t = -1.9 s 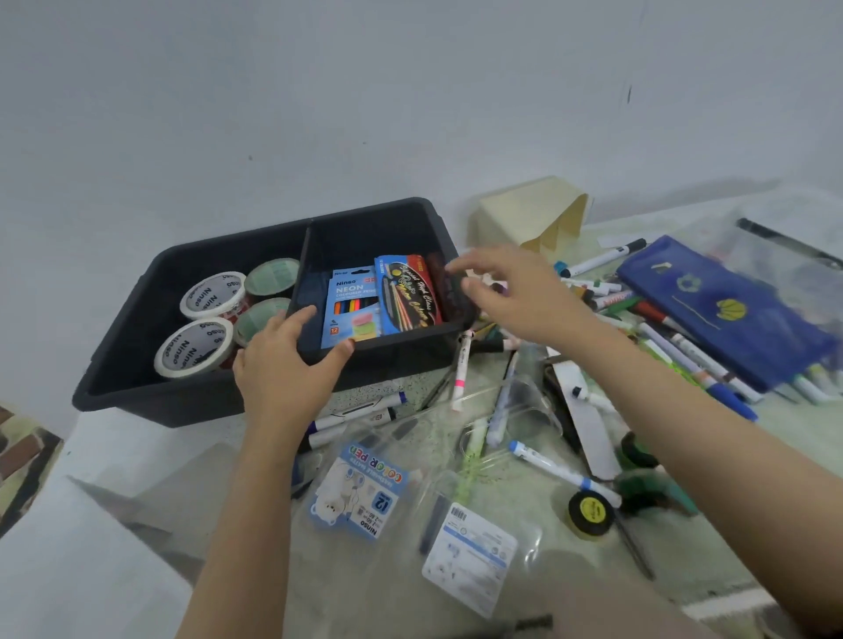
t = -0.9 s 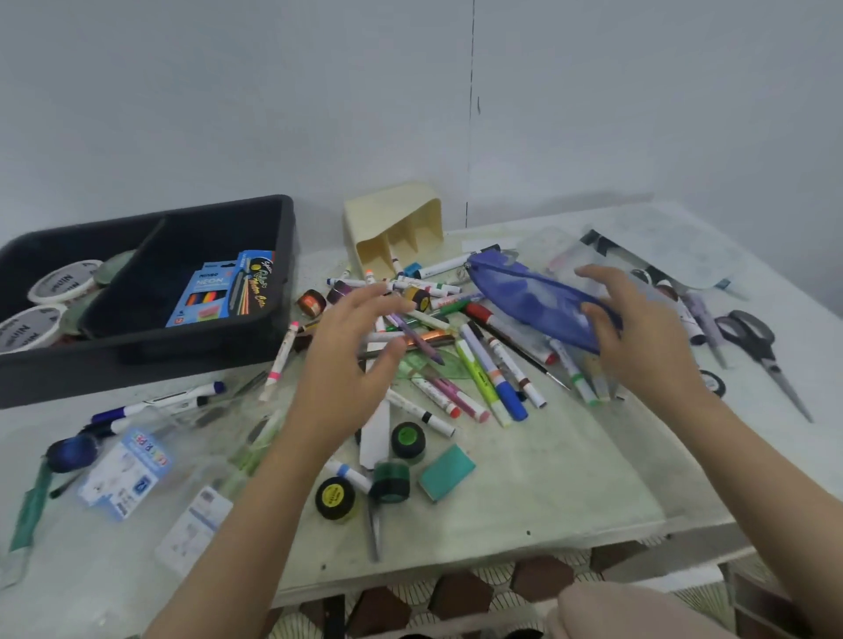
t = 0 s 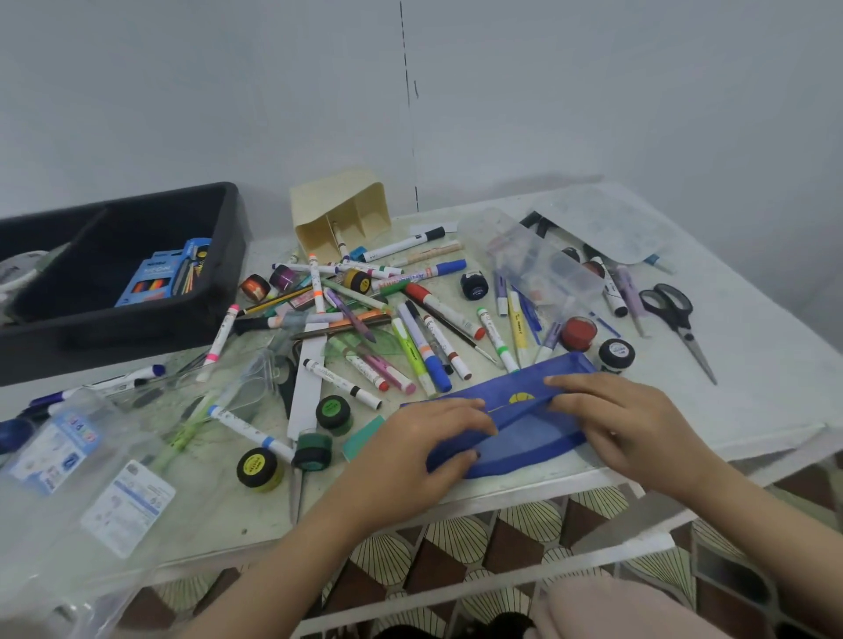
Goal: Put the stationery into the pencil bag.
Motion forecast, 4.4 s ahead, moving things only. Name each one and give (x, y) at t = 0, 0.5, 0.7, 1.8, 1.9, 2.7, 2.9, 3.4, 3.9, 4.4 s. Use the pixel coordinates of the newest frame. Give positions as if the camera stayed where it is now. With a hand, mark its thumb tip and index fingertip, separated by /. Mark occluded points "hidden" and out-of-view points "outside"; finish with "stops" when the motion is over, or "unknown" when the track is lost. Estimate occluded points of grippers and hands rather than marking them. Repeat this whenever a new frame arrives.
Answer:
blue zippered pencil bag: (511, 419) (500, 401) (501, 404) (516, 410) stops
purple pen: (349, 316) (349, 316) (349, 316) (271, 357) (260, 365) (277, 340) (272, 375) (267, 362) (266, 371) (275, 382)
pale green pen: (358, 296) (358, 296) (358, 296) (358, 296) (354, 293) (297, 346) (266, 356) (259, 347) (261, 356) (271, 370)
bright green pen: (393, 286) (393, 286) (393, 286) hidden hidden hidden hidden (304, 273) (267, 342) (272, 352)
clear plastic protractor: hidden hidden hidden hidden hidden hidden (344, 332) (344, 332) (328, 316) (311, 300)
left hand: (476, 447)/(496, 429) (472, 440)/(496, 425) (454, 412)/(474, 406) (257, 326)/(262, 306) (245, 325)/(250, 305) (278, 311)/(314, 306) (258, 324)/(279, 306) (244, 317)/(279, 307) (256, 334)/(280, 311) (266, 350)/(283, 325)
right hand: (583, 403)/(546, 398) (582, 401)/(563, 409) (509, 343)/(497, 351) (349, 303)/(355, 302) (363, 293)/(376, 293) (262, 280)/(275, 287) (339, 281)/(334, 282) (276, 249)/(269, 226) (305, 318)/(308, 320) (330, 295)/(321, 299)

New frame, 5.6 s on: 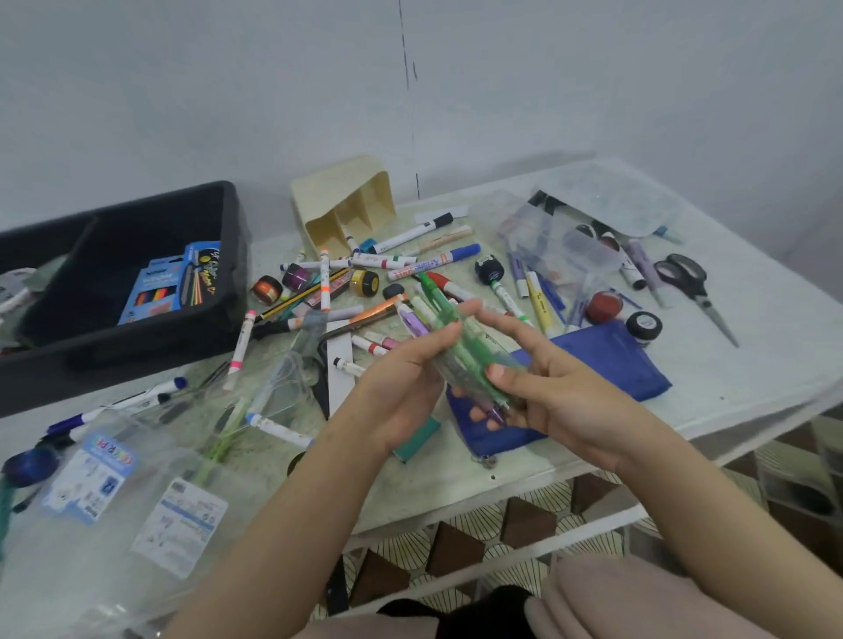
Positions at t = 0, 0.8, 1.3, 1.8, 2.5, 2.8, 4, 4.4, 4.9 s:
blue zippered pencil bag: (573, 382) (549, 387) (526, 355) (551, 307) (590, 329) (587, 338) (527, 381) (521, 387) (536, 381)
purple pen: (441, 353) (607, 361) (641, 363) (592, 372) hidden hidden hidden hidden hidden
pale green pen: (454, 353) (605, 340) (640, 346) (603, 366) hidden hidden hidden hidden hidden
bright green pen: (461, 336) (609, 328) (643, 336) (606, 359) (566, 344) (553, 350) hidden hidden hidden
clear plastic protractor: (464, 362) (608, 348) (644, 353) (602, 372) hidden hidden hidden hidden hidden
left hand: (463, 328)/(488, 303) (540, 436)/(547, 396) (492, 367)/(524, 341) (523, 345)/(514, 263) (530, 387)/(559, 320) (519, 384)/(558, 318) (516, 415)/(522, 395) (425, 396)/(413, 359) (389, 379)/(383, 344)
right hand: (481, 373)/(464, 316) (607, 362)/(601, 304) (655, 373)/(632, 315) (614, 399)/(585, 343) (564, 363)/(547, 325) (574, 349)/(565, 356) (592, 385)/(568, 364) (511, 344)/(497, 339) (403, 303)/(382, 291)

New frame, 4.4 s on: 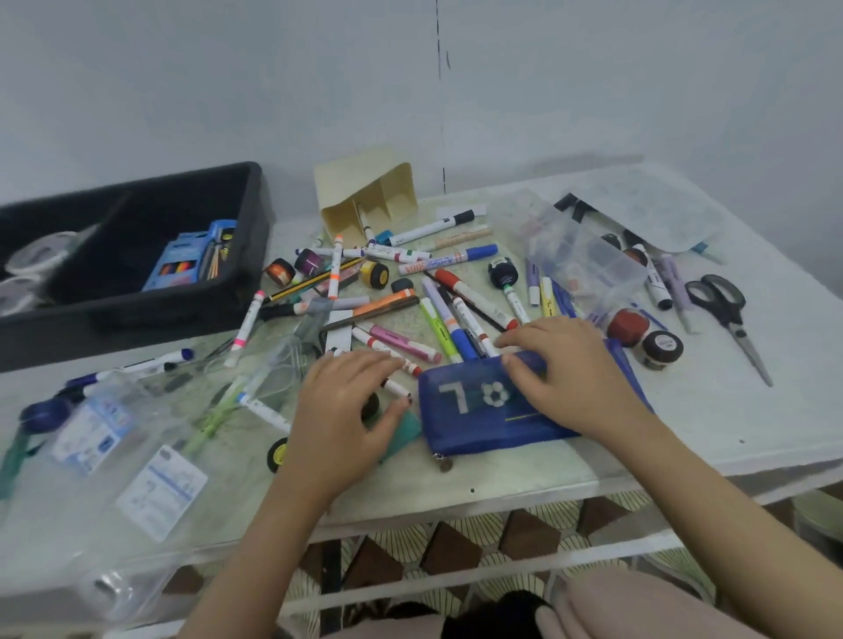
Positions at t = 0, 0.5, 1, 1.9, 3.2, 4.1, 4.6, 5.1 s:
clear plastic ruler: hidden (264, 361) (258, 329) (239, 360) (220, 324) (200, 384) (246, 361) (290, 352)
white and red ruler: (339, 332) (339, 332) (339, 332) (339, 332) (339, 332) (266, 354) (285, 363) (315, 356)
small black eraser: hidden hidden hidden (390, 283) (390, 283) (390, 283) (379, 276) (367, 268)
thin dark brown pen: (371, 314) (364, 312) (359, 301) (357, 309) stops
left hand: (408, 397)/(404, 358) (372, 376)/(376, 339) (267, 341)/(278, 311) (263, 380)/(258, 313) (243, 310)/(267, 293) (229, 342)/(265, 334) (266, 324)/(292, 307) (296, 315)/(325, 304)
right hand: (506, 353)/(495, 346) (405, 299)/(387, 284) (385, 295)/(378, 293) (339, 344)/(343, 304) (274, 260)/(283, 279) (251, 323)/(244, 344) (371, 275)/(384, 288) (356, 267)/(372, 267)

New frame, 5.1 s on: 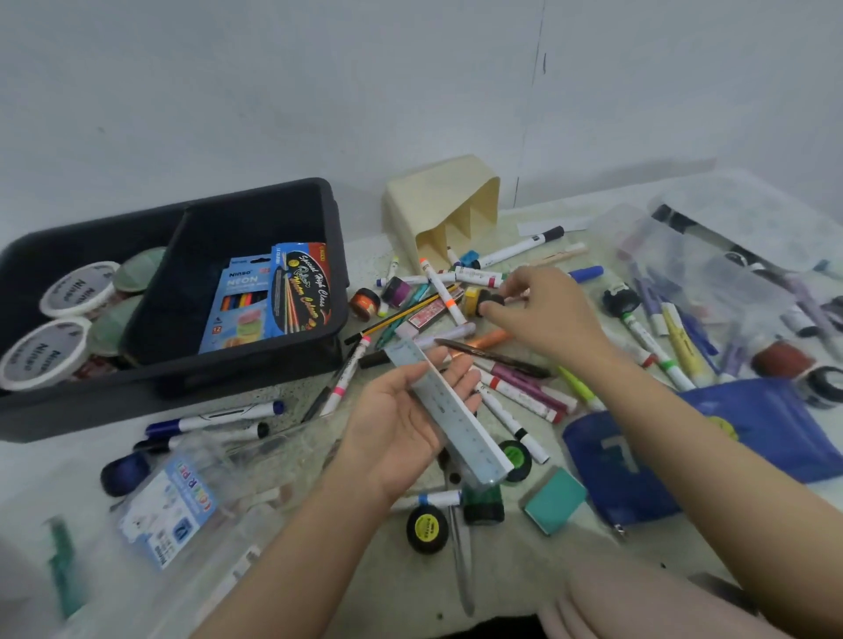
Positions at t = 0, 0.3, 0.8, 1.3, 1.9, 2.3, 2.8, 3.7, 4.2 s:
clear plastic ruler: (445, 415) (482, 437) (446, 401) (448, 405) (423, 423) (417, 422) (443, 403) hidden hidden
white and red ruler: (449, 410) (473, 418) (448, 395) (446, 397) (420, 416) (414, 416) (442, 395) (559, 380) (608, 384)
small black eraser: (489, 303) (452, 388) (430, 377) (428, 377) (396, 417) (393, 415) (422, 391) (575, 382) hidden
small blue sharpener: (469, 260) (469, 260) (473, 254) (440, 340) (412, 384) (409, 383) (437, 364) (566, 356) hidden
teal pen: (402, 320) (402, 320) (402, 320) (402, 320) (402, 320) (408, 308) (510, 289) (642, 407) (665, 440)
left hand: (435, 367)/(459, 351) (450, 359)/(482, 350) (425, 354)/(449, 338) (424, 353)/(448, 335) (412, 373)/(424, 355) (407, 378)/(418, 358) (414, 353)/(445, 338) (555, 322)/(600, 325) (586, 315)/(669, 368)
right hand: (478, 303)/(495, 302) (448, 390)/(454, 374) (467, 245)/(490, 249) (441, 334)/(442, 323) (430, 276)/(414, 286) (434, 282)/(423, 281) (497, 240)/(485, 235) (564, 339)/(541, 316) (598, 354)/(585, 346)

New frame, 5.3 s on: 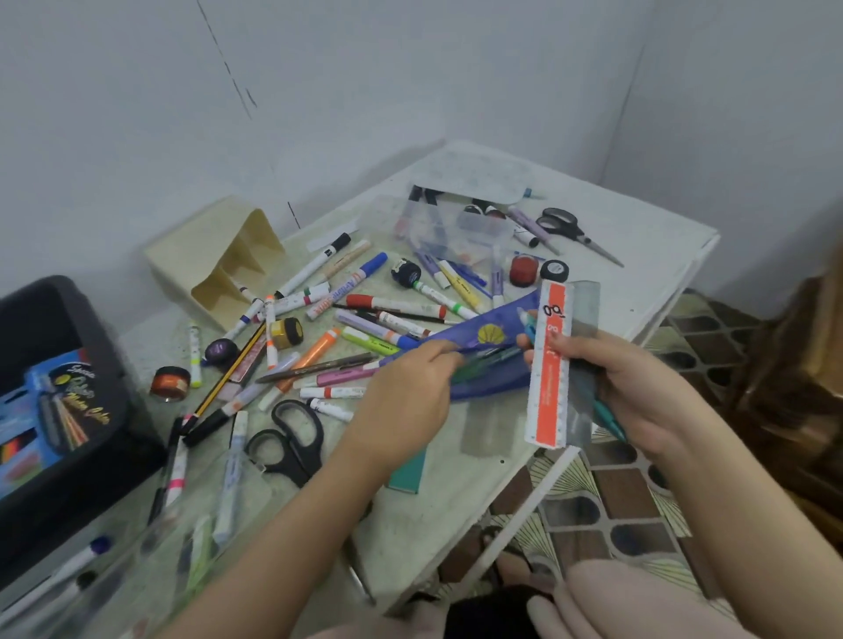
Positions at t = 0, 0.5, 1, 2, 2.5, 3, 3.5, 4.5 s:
blue zippered pencil bag: (485, 349) (485, 329) (509, 363) (479, 382) (437, 388) stops
clear plastic ruler: (581, 362) (529, 400) hidden hidden hidden hidden hidden hidden
white and red ruler: (549, 364) (504, 406) (495, 360) hidden hidden hidden hidden hidden
teal pen: (603, 416) (554, 427) hidden hidden hidden hidden hidden hidden
yellow and black striped pencil: (230, 370) (230, 370) (230, 370) (230, 370) (230, 370) (228, 375) (241, 386) (94, 434)
pink pencil lead case: (242, 373) (242, 373) (242, 373) (242, 373) (242, 373) hidden hidden (223, 370)
left hand: (443, 375)/(461, 370) (450, 372)/(436, 291) (464, 408)/(468, 322) (448, 416)/(458, 357) (281, 387)/(287, 367) (225, 409)/(222, 380) (197, 390)/(181, 358) (127, 441)/(127, 404)
right hand: (546, 340)/(524, 331) (497, 384)/(468, 376) (503, 336)/(498, 333) (518, 368)/(512, 362) (346, 338)/(340, 338) (243, 341)/(237, 348) (250, 341)/(232, 350) (236, 349)/(225, 347)

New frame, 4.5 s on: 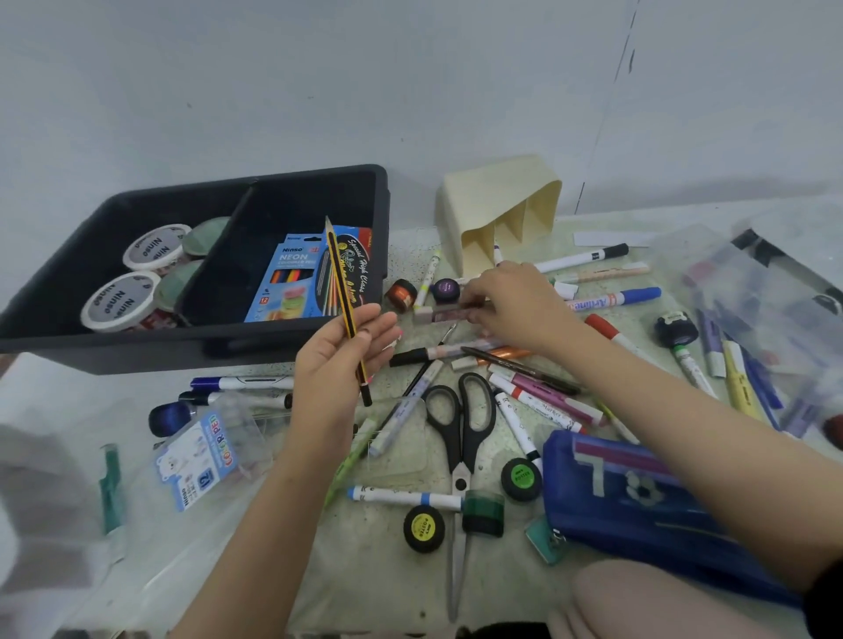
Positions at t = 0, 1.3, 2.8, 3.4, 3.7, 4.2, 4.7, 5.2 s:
blue zippered pencil bag: (659, 511) (659, 511) (734, 559) (715, 533) (705, 519) (698, 503) (768, 524) (746, 529)
white and red ruler: hidden hidden (693, 499) (684, 482) (672, 474) hidden hidden hidden
yellow and black striped pencil: (346, 310) (528, 459) (783, 570) (698, 518) (680, 513) (697, 485) hidden hidden
pink pencil lead case: (444, 312) (542, 477) (756, 568) (657, 524) (665, 531) (690, 498) hidden hidden
left hand: (365, 335)/(381, 308) (525, 476)/(553, 502) (623, 512)/(695, 461) (620, 487)/(680, 429) (634, 511)/(675, 419) (592, 466)/(629, 457) (584, 455)/(619, 424) (595, 471)/(598, 457)
right hand: (467, 305)/(458, 296) (549, 429)/(531, 416) (829, 568)/outside (739, 550)/(809, 525) (745, 558)/(770, 524) (777, 561)/(789, 497) (592, 470)/(618, 462) (608, 471)/(619, 478)

